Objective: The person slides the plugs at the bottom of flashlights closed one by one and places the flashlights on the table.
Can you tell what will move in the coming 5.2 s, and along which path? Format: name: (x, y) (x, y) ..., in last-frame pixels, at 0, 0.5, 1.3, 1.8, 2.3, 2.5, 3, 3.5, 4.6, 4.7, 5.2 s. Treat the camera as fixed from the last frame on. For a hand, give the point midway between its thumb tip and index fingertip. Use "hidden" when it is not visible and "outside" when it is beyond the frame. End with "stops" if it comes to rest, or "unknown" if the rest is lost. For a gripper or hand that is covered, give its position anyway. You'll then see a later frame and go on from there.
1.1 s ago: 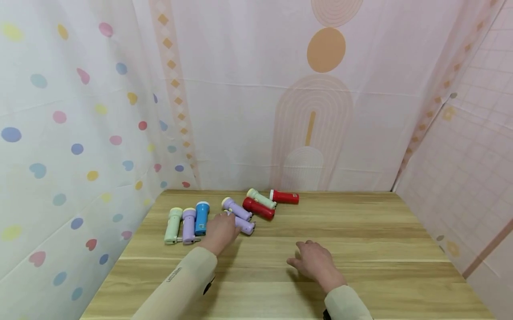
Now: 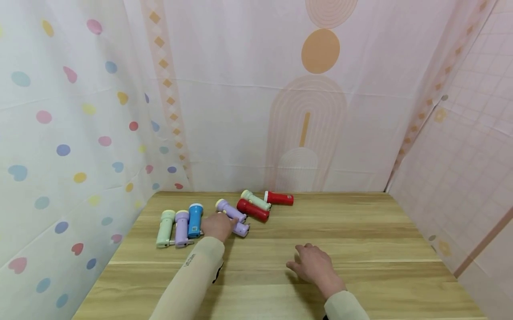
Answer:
purple flashlight with yellow rim: (233, 226) (233, 226) (231, 227) (231, 229) (222, 238) (221, 241) (228, 241) (241, 233) (258, 229) stops
left hand: (219, 223) (220, 224) (220, 224) (221, 224) (211, 235) (208, 241) (216, 241) (228, 236) (247, 232) stops
right hand: (280, 255) (282, 255) (281, 256) (283, 256) (279, 257) (277, 259) (275, 259) (272, 256) (258, 243) stops

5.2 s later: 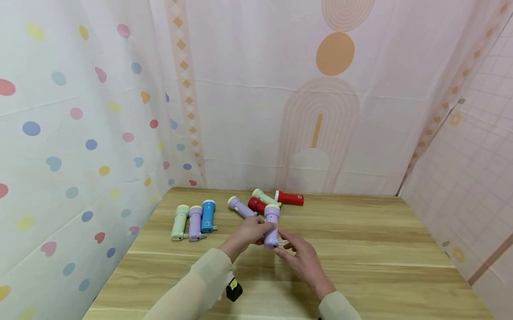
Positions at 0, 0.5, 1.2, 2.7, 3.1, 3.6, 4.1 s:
purple flashlight with yellow rim: (272, 226) (273, 227) (273, 227) (276, 227) (286, 233) (293, 241) (302, 245)
left hand: (260, 228) (261, 228) (262, 230) (266, 230) (275, 236) (283, 243) (292, 247)
right hand: (265, 239) (265, 239) (265, 238) (276, 237) (289, 230) (299, 231) (311, 232)

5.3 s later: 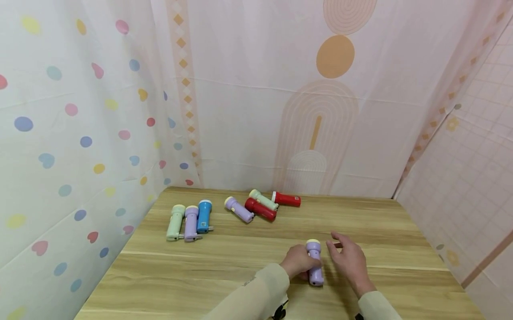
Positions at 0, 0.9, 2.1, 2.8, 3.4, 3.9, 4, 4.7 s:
left hand: (304, 263) (293, 253) (254, 214) (254, 205) (256, 205) (259, 203) (260, 204) (262, 207)
right hand: (317, 236) (307, 247) (302, 258) stops

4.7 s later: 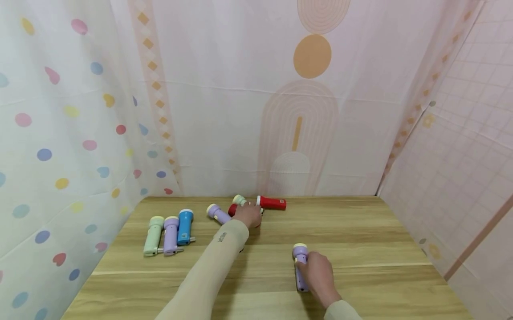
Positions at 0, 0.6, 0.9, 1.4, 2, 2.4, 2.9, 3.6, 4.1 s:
pale green flashlight: (248, 206) (247, 210) (249, 212) (255, 216) (264, 225) (267, 231) (268, 231) stops
left hand: (247, 212) (244, 216) (244, 219) (248, 227) (257, 236) stops

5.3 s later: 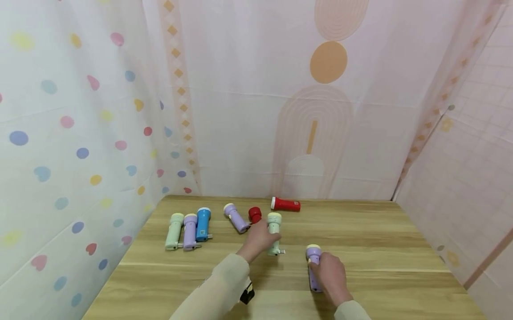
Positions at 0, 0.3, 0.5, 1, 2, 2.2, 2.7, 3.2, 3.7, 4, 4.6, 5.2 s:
right hand: (302, 264) (302, 264) (302, 264) (302, 263) (299, 252) (290, 251) (268, 250) (264, 253) stops

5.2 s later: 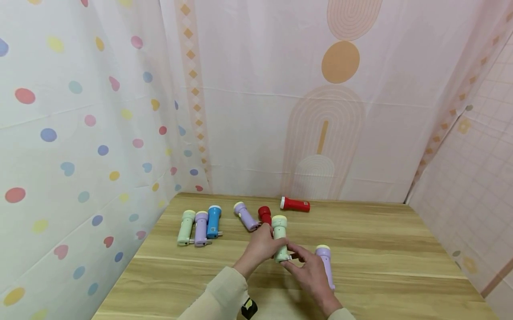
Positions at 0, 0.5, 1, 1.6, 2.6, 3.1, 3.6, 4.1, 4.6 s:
pale green flashlight: (280, 238) (281, 238) (280, 239) (277, 241) (285, 254) (292, 260) (298, 264) (302, 267) (304, 267)
left hand: (270, 238) (271, 237) (269, 237) (266, 239) (276, 251) (283, 256) (288, 257) (293, 261) (295, 261)
right hand: (271, 252) (271, 252) (271, 251) (282, 248) (304, 246) (310, 251) (310, 255) stops

